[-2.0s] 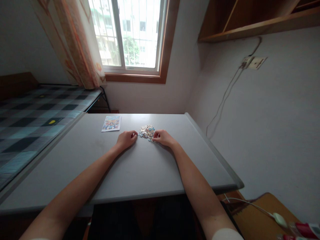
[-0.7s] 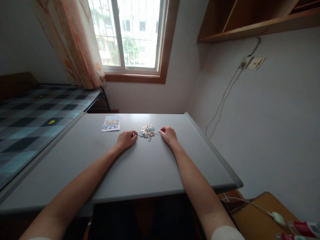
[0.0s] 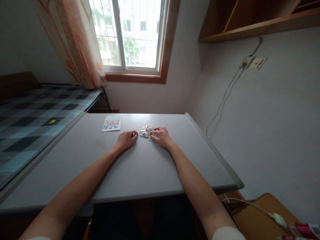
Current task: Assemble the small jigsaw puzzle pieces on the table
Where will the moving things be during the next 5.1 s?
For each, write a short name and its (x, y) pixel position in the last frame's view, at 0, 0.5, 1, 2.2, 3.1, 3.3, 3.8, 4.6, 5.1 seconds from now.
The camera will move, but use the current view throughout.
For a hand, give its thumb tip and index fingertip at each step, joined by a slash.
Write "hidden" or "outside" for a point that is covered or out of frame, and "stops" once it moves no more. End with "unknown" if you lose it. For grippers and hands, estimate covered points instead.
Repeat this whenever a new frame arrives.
small pale jigsaw piece: hidden hidden (152, 134) (160, 126) (161, 129) (161, 130) hidden hidden hidden
right hand: (151, 136)/(150, 134) (152, 136)/(150, 132) (152, 136)/(151, 132) (163, 127)/(161, 125) (163, 129)/(161, 128) (163, 129)/(161, 128) (150, 136)/(149, 134) stops

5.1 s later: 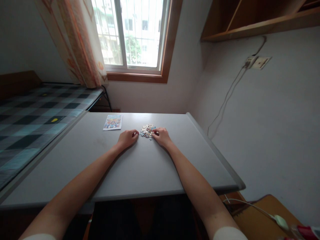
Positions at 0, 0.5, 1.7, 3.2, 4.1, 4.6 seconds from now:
left hand: (137, 135)/(138, 134) (136, 135)/(138, 134) (137, 135)/(138, 134) (137, 135)/(138, 134) (142, 138)/(148, 134) (141, 137)/(145, 135)
right hand: (153, 134)/(151, 132) (154, 132)/(153, 130) (155, 132)/(154, 131) (152, 135)/(151, 135) (148, 128)/(145, 128) (146, 132)/(144, 132)

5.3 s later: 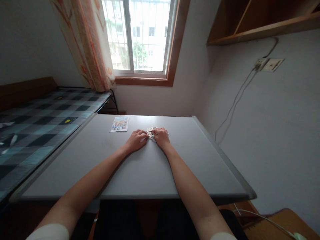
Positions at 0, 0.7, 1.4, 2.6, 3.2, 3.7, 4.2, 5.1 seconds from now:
left hand: (146, 139)/(150, 138) (146, 140)/(151, 133) (148, 142)/(151, 134) (147, 140)/(149, 136) (147, 140)/(150, 136) (147, 140)/(151, 137) (147, 141)/(150, 136) (145, 137)/(145, 132)
right hand: (154, 132)/(151, 132) (152, 133)/(151, 132) (161, 130)/(160, 128) (149, 138)/(150, 136) (155, 132)/(154, 131) (157, 130)/(156, 129) (159, 130)/(157, 129) (158, 132)/(157, 133)

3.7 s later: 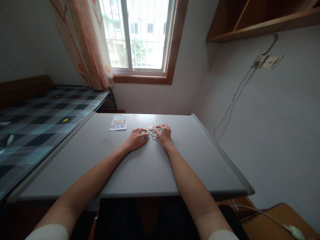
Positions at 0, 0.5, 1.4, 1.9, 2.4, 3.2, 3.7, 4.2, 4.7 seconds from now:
left hand: (147, 139)/(150, 136) (147, 139)/(149, 134) (145, 136)/(145, 131) (145, 136)/(145, 132) (143, 133)/(141, 131) (144, 136)/(146, 135) stops

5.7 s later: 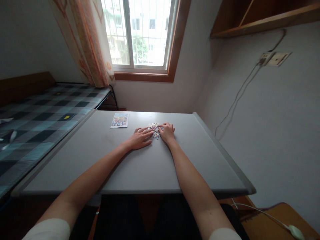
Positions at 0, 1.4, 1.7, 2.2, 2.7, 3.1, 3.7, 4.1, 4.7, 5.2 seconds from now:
right hand: (159, 127)/(158, 128) (153, 131)/(155, 130) (153, 130)/(155, 130) (156, 130)/(156, 126) (155, 129)/(156, 131) (158, 128)/(157, 124) (155, 130)/(154, 127) (155, 131)/(154, 128) (159, 127)/(158, 126) (161, 128)/(159, 126)

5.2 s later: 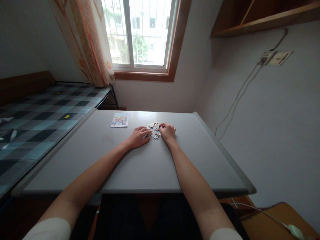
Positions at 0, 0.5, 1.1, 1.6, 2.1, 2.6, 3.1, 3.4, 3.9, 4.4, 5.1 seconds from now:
left hand: (149, 138)/(153, 133) (150, 138)/(153, 135) (150, 138)/(153, 135) (150, 138)/(152, 135) (143, 129)/(145, 130) (143, 130)/(145, 131) (144, 131)/(145, 131) (144, 131)/(145, 132) (144, 131)/(145, 132) (144, 131)/(146, 130) (143, 131)/(146, 128)
right hand: (161, 127)/(160, 126) (153, 130)/(151, 127) (151, 131)/(151, 128) (157, 127)/(156, 126) (150, 125)/(150, 124) (154, 126)/(152, 125) (150, 127)/(149, 126) (151, 126)/(150, 126) (150, 126)/(151, 126) (155, 122)/(156, 121) (157, 120)/(155, 119)

